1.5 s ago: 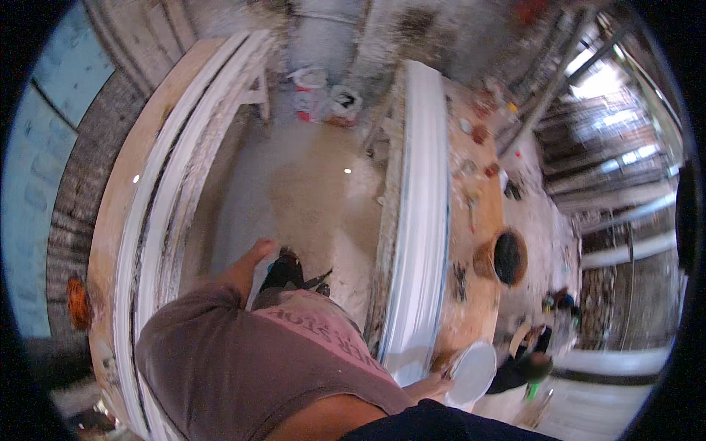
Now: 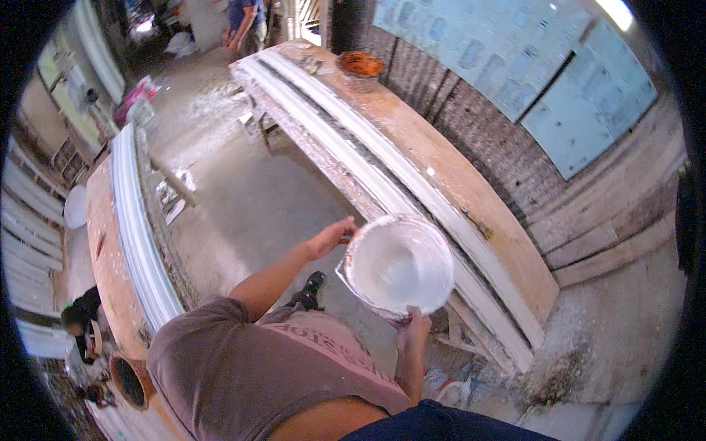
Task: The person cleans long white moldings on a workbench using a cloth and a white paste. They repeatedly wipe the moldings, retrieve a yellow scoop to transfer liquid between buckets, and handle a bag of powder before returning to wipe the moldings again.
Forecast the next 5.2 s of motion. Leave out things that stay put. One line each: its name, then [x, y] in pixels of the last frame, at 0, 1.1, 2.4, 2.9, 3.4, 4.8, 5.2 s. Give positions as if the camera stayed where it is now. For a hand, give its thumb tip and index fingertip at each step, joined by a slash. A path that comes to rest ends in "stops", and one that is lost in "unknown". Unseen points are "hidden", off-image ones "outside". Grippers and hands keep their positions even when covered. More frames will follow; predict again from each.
white plaster-crusted bucket: [398, 266] [233, 158] [190, 175] [184, 186] [194, 184] [177, 139] [177, 132]
left hand: [350, 220]/[360, 236] [202, 162]/[205, 160] [176, 194]/[169, 194] [174, 210]/[165, 209] [179, 207]/[173, 202] [193, 173]/[195, 167] [196, 163]/[192, 163]
right hand: [410, 308]/[409, 301] [265, 160]/[264, 165] [215, 154]/[218, 160] [205, 161]/[209, 167] [225, 157]/[228, 160] [177, 126]/[174, 111] [178, 116]/[177, 103]

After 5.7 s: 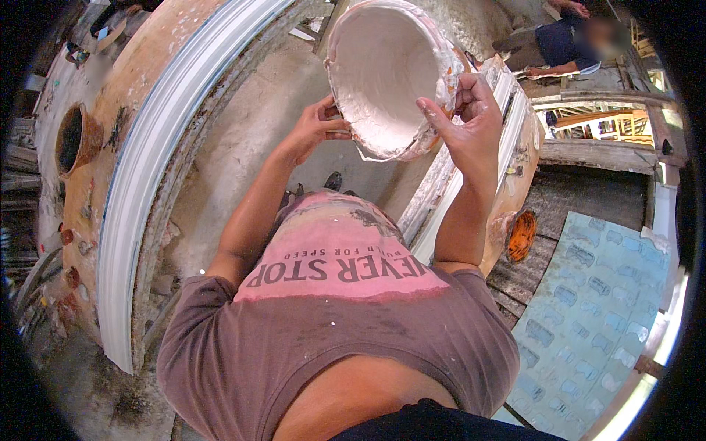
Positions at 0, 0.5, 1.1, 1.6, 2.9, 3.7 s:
white plaster-crusted bucket: [390, 80] [398, 91] [404, 121] [403, 126] [410, 106] [318, 34]
left hand: [350, 122]/[352, 102] [349, 124]/[354, 107] [324, 101]/[350, 103] [348, 105]/[360, 90] [367, 106]/[371, 85] [282, 47]/[274, 31]
right hand: [422, 101]/[448, 89] [432, 115]/[455, 104] [450, 137]/[459, 136] [446, 167]/[436, 172] [442, 171]/[444, 168] [387, 76]/[389, 74]

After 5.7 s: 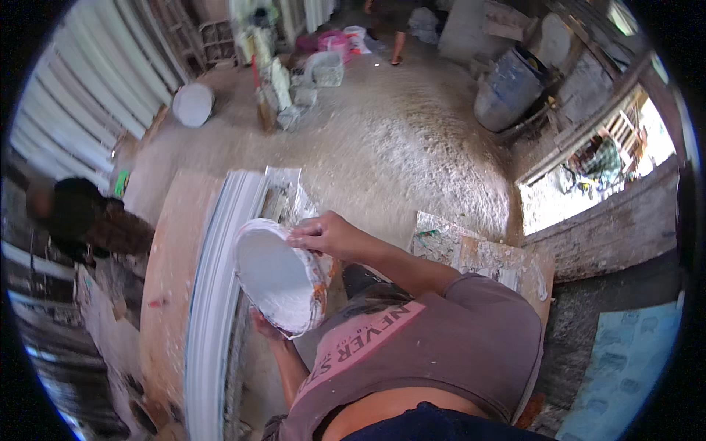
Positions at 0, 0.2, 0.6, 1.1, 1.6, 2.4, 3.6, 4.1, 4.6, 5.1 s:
white plaster-crusted bucket: [282, 277] [324, 212] [423, 105] [482, 87] [500, 61] [513, 33] [519, 40] stops
yellow plastic scoop: hidden hidden [532, 59] [532, 59] [532, 59] [531, 67] [544, 48] [539, 40] [537, 38] [535, 36]
left hand: [251, 312]/[262, 289] [278, 239]/[289, 227] [377, 109]/[379, 106] [458, 77]/[463, 78] [480, 51]/[483, 52] [504, 28]/[503, 27] [509, 29]/[507, 32] stops
right hand: [289, 247]/[287, 246] [364, 176]/[359, 176] [468, 104]/[464, 109] [517, 102]/[511, 106] [516, 124]/[521, 130] [530, 70]/[530, 74] [540, 52]/[541, 56] [540, 47]/[543, 51] [538, 46]/[542, 50] [536, 45]/[538, 48]

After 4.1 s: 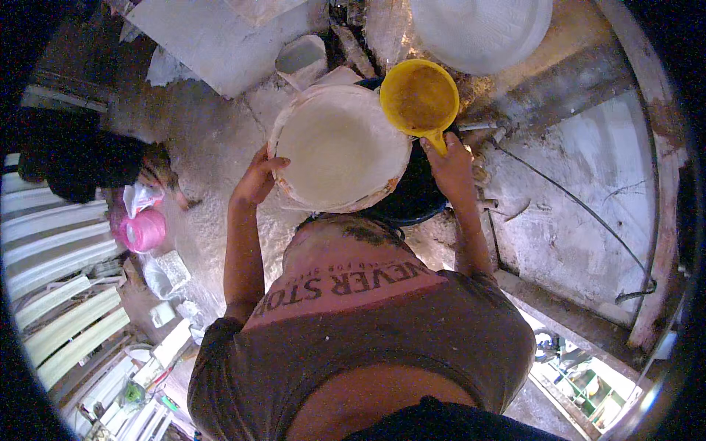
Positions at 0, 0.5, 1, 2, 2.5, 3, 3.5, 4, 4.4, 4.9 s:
white plaster-crusted bucket: [339, 148] [339, 149] [334, 149] [345, 138] [351, 137] [347, 137] [349, 128] [340, 142] stops
yellow plastic scoop: [419, 99] [405, 96] [394, 90] [382, 76] [400, 67] [411, 173] [422, 143] [435, 104] [460, 116] [437, 110]
left hand: [287, 162]/[291, 141] [288, 164]/[293, 142] [294, 162]/[298, 147] [308, 143]/[307, 115] [310, 140]/[311, 115] [304, 148]/[305, 118] [312, 153]/[312, 123] [291, 157]/[296, 148] [283, 168]/[284, 148] [280, 159]/[277, 140]
right hand: [426, 142]/[439, 145] [417, 145]/[435, 141] [408, 144]/[420, 132] [292, 94]/[292, 79] [311, 91]/[311, 76] [327, 90]/[327, 76] [354, 95]/[351, 81] [439, 143]/[442, 144] [455, 156]/[458, 159] [438, 163]/[455, 156]

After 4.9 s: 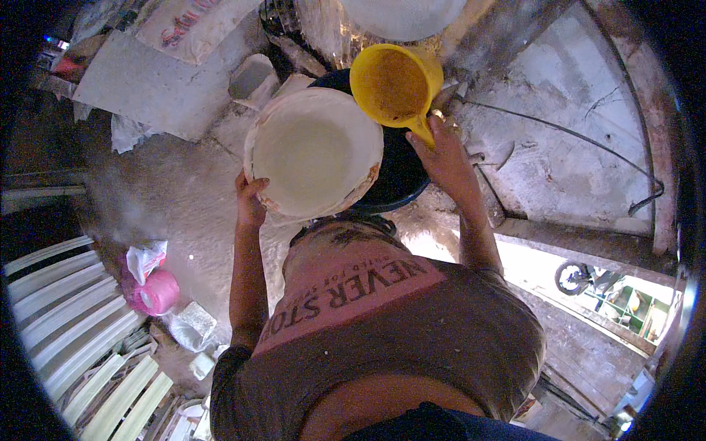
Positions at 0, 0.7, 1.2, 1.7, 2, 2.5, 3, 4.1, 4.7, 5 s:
white plaster-crusted bucket: [313, 152] [315, 151] [316, 152] [315, 152] [315, 152] [315, 151] [313, 152] [309, 155] [281, 177] [253, 192]
yellow plastic scoop: [395, 86] [376, 82] [385, 84] [386, 78] [378, 85] [383, 87] [384, 85] [387, 148] stops
left hand: [263, 181]/[254, 164] [265, 181]/[266, 162] [266, 180]/[267, 158] [268, 180]/[266, 160] [268, 180]/[267, 161] [268, 181]/[268, 162] [270, 180]/[271, 158] [269, 181]/[266, 159] [274, 161]/[281, 141] [232, 154]/[256, 129]
right hand: [414, 137]/[428, 124] [400, 138]/[412, 126] [401, 134]/[413, 124] [401, 129]/[412, 122] [395, 139]/[406, 131] [398, 140]/[408, 130] [399, 135]/[408, 126] [370, 124]/[371, 108] [296, 215]/[291, 202] [240, 131]/[257, 134]

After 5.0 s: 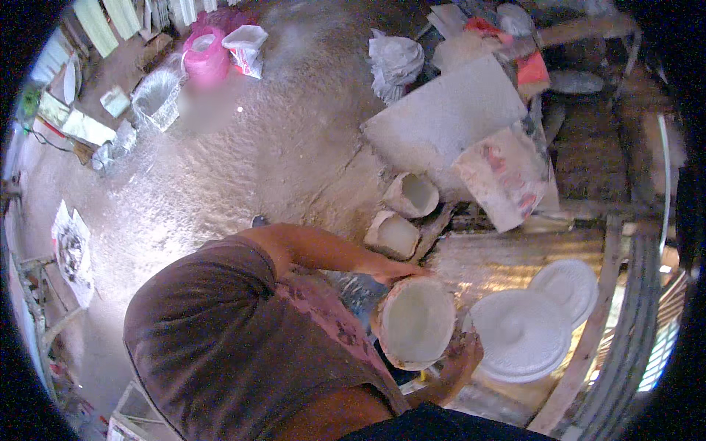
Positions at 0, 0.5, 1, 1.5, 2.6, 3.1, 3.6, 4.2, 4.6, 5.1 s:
white plaster-crusted bucket: [416, 322] [394, 164] [345, 38] [292, 45] [275, 46] stops
white and red plaster powder bag: [245, 49] [245, 49] [245, 49] [245, 49] [238, 46] [241, 15] [261, 28] [258, 50] stops
left hand: [424, 276]/[431, 283] [264, 148]/[268, 153] [191, 151]/[177, 155] [210, 86]/[210, 91] [230, 88]/[231, 94] [214, 65]/[217, 73] [239, 48]/[248, 53] [242, 60]/[245, 68] [241, 54]/[244, 60] [241, 47]/[244, 53]
right hand: [467, 328]/[462, 335] [463, 147]/[463, 152] [362, 17]/[367, 23] [300, 38]/[309, 40] [235, 53]/[235, 50] [240, 8]/[241, 9] outside [271, 25]/[278, 29] stops

